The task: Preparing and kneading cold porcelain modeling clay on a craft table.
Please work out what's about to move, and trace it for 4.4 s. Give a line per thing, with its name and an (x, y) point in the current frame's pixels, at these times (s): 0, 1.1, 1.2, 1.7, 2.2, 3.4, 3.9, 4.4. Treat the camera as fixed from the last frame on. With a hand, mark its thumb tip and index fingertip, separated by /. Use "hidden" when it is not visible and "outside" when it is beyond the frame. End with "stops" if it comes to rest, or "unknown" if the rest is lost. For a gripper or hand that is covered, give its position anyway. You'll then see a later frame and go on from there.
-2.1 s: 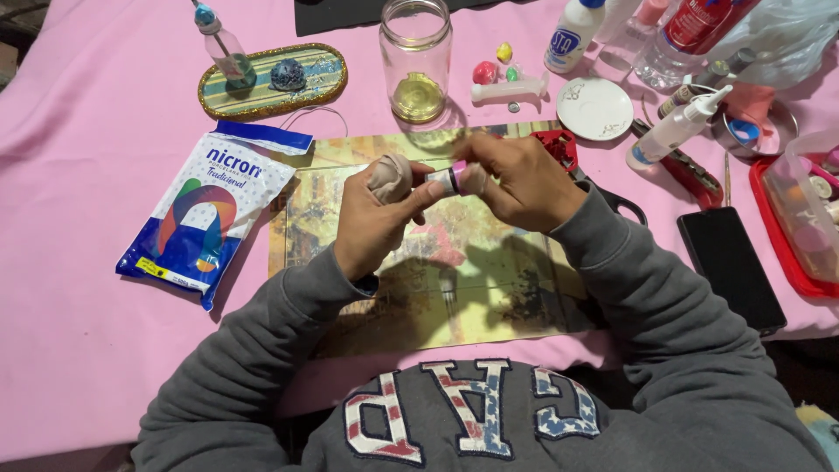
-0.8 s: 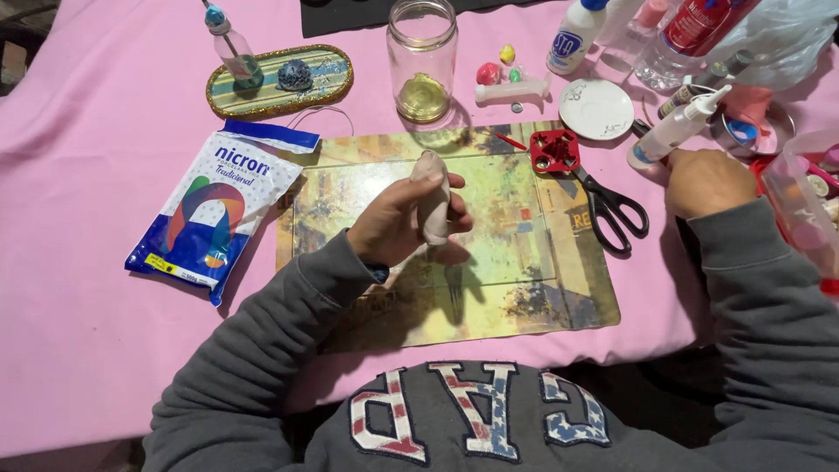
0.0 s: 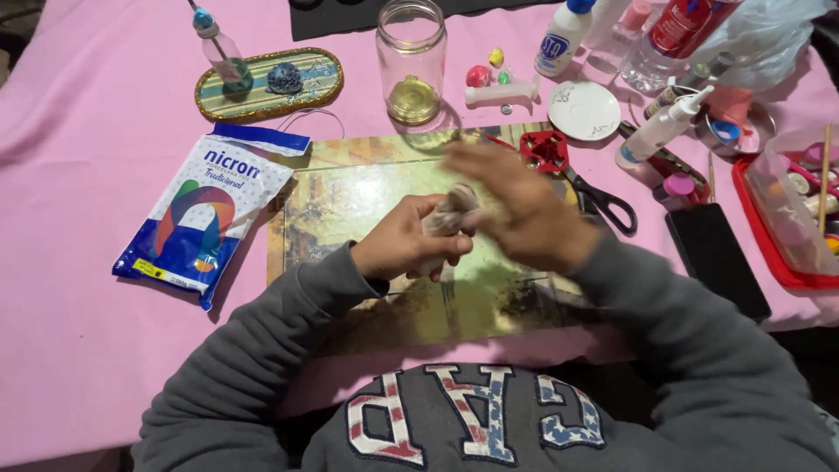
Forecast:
lump of beige modeling clay: (448, 216) (408, 169) (433, 187) (439, 219) (472, 221) hidden (455, 246) (456, 208)
left hand: (462, 248)/(467, 231) (410, 161)/(425, 148) (430, 178)/(439, 164) (474, 237)/(471, 229) (482, 230)/(484, 251) (379, 198)/(442, 210) (434, 210)/(454, 272) (433, 182)/(447, 230)
right hand: (473, 211)/(452, 168) (431, 179)/(418, 150) (477, 145)/(453, 127) (470, 225)/(437, 201) (561, 114)/(502, 172) (405, 259)/(396, 206) (438, 179)/(463, 213) (498, 115)/(484, 162)

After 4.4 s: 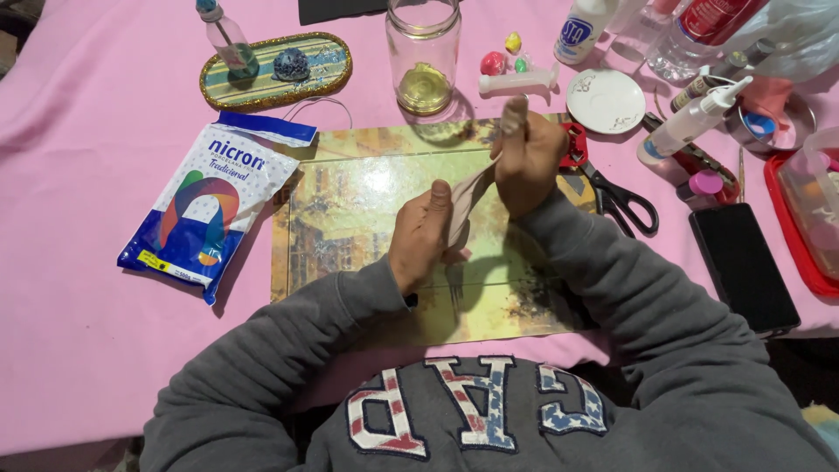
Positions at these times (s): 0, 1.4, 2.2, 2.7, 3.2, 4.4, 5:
lump of beige modeling clay: (464, 206) (480, 199) (447, 223) (477, 223) (454, 200) (456, 242) (460, 192)
left hand: (440, 178)/(454, 229) (483, 216)/(486, 219) (445, 168)/(448, 227) (504, 239)/(481, 243) (425, 186)/(463, 188) (441, 203)/(474, 260) (422, 183)/(453, 231)
right hand: (511, 106)/(496, 157) (548, 83)/(518, 126) (453, 188)/(429, 148) (519, 109)/(521, 168) (543, 143)/(488, 127) (477, 181)/(456, 229) (537, 132)/(503, 117)

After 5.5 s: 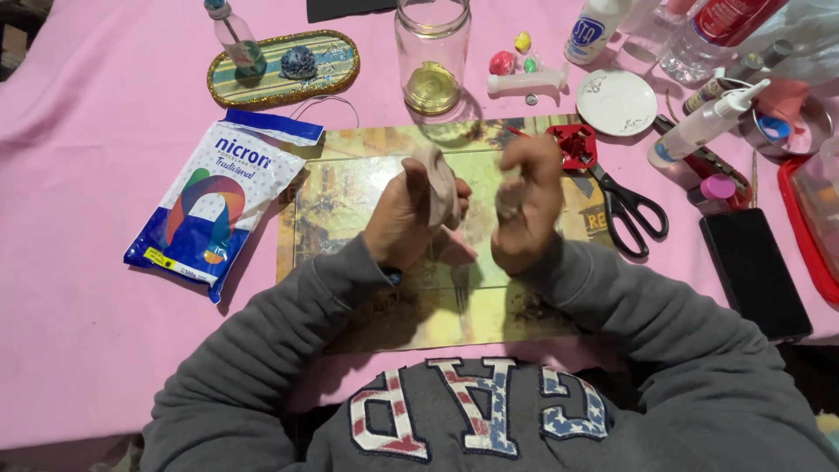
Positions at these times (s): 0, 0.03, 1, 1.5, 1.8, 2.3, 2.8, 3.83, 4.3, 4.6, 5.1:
lump of beige modeling clay: (439, 187) (444, 193) (470, 221) (484, 187) (418, 168) (446, 216) (454, 264) (411, 188) (468, 240) (474, 238) (497, 207)
left hand: (407, 158)/(453, 175) (408, 161)/(460, 181) (456, 192)/(473, 252) (440, 186)/(463, 227) (356, 160)/(438, 172) (441, 184)/(461, 221) (450, 210)/(465, 236) (364, 169)/(449, 144) (485, 270)/(497, 229) (507, 246)/(496, 260) (497, 240)/(486, 229)
right hand: (485, 185)/(486, 158) (459, 177)/(479, 134) (494, 135)/(467, 194) (578, 109)/(519, 138) (452, 279)/(429, 172) (414, 222)/(415, 169) (460, 246)/(459, 250) (429, 256)/(427, 157) (489, 193)/(432, 198) (533, 117)/(516, 192) (596, 79)/(566, 125)

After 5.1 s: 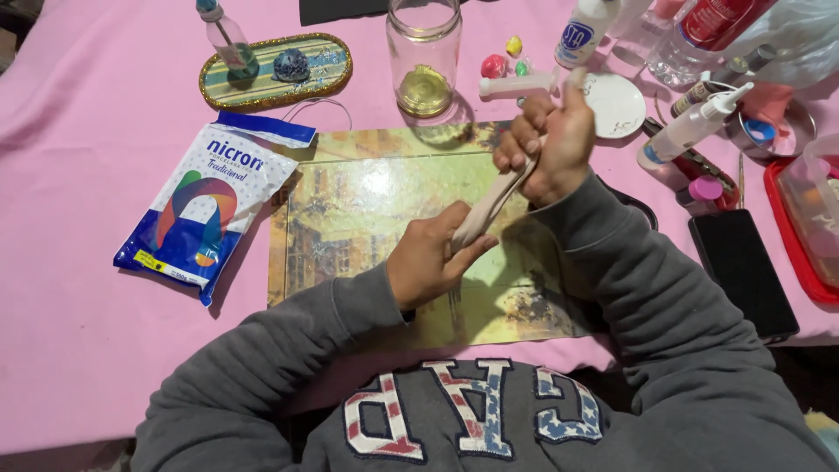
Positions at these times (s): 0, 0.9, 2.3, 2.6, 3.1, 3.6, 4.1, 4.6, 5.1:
lump of beige modeling clay: (489, 206) (447, 225) (411, 159) (463, 215) (487, 208) (482, 160) (440, 200) (480, 225) (505, 184)
left hand: (489, 239)/(478, 229) (472, 223)/(473, 216) (400, 157)/(445, 163) (461, 204)/(476, 213) (486, 222)/(480, 223) (447, 198)/(464, 198) (396, 165)/(451, 183) (496, 250)/(470, 258) (485, 234)/(478, 242)
right hand: (586, 79)/(556, 124) (465, 196)/(422, 205) (445, 228)/(446, 170) (482, 141)/(434, 183) (507, 120)/(499, 164) (626, 84)/(550, 95) (507, 183)/(473, 145) (501, 139)/(499, 190) (583, 75)/(550, 122)

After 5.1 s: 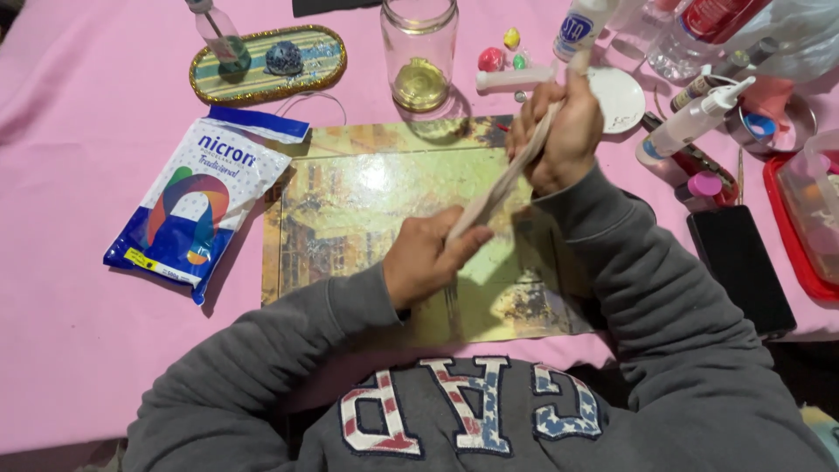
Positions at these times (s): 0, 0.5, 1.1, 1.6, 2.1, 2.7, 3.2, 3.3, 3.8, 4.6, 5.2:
lump of beige modeling clay: (503, 184) (398, 173) (466, 205) (488, 206) (418, 165) (463, 224) (450, 160) (439, 124) (384, 101) (459, 155) (470, 153)
left hand: (482, 235)/(475, 242) (345, 147)/(436, 157) (476, 229)/(472, 231) (481, 252)/(459, 269) (380, 177)/(465, 188) (491, 254)/(468, 169) (480, 172)/(484, 136) (457, 133)/(469, 137) (347, 34)/(390, 87) (504, 198)/(485, 206) (490, 235)/(452, 268)
right hand: (582, 73)/(549, 121) (449, 283)/(420, 243) (494, 182)/(440, 197) (515, 112)/(505, 168) (468, 250)/(425, 192) (485, 168)/(446, 181) (457, 170)/(469, 134) (485, 135)/(456, 129) (405, 130)/(388, 125) (504, 102)/(416, 93) (505, 260)/(477, 223)

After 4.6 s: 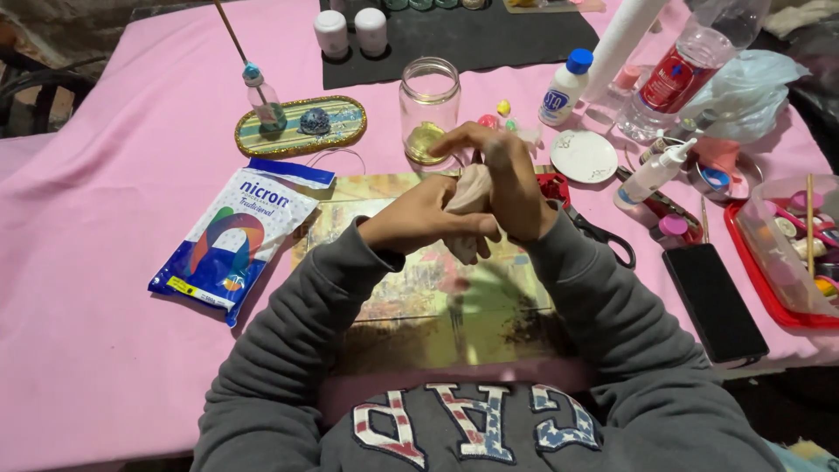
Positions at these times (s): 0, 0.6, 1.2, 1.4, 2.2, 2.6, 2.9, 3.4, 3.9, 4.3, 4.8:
lump of beige modeling clay: (469, 194) (477, 194) (485, 193) (429, 154) (462, 242) (476, 233) (443, 207) (437, 256) (455, 246) (431, 218) (437, 264)
left hand: (505, 227)/(490, 235) (494, 260)/(463, 289) (426, 223)/(435, 248) (401, 153)/(434, 150) (481, 276)/(474, 270) (458, 274)/(443, 266) (442, 222)/(453, 221) (452, 256)/(451, 267) (453, 276)/(436, 271) (422, 224)/(448, 215) (444, 268)/(458, 236)
right hand: (503, 155)/(436, 149) (508, 268)/(484, 248) (558, 152)/(529, 165) (497, 181)/(479, 119) (495, 159)/(476, 224) (515, 117)/(503, 171) (535, 141)/(468, 142) (453, 225)/(431, 229) (455, 170)/(466, 203) (505, 186)/(470, 152) (446, 225)/(408, 189)

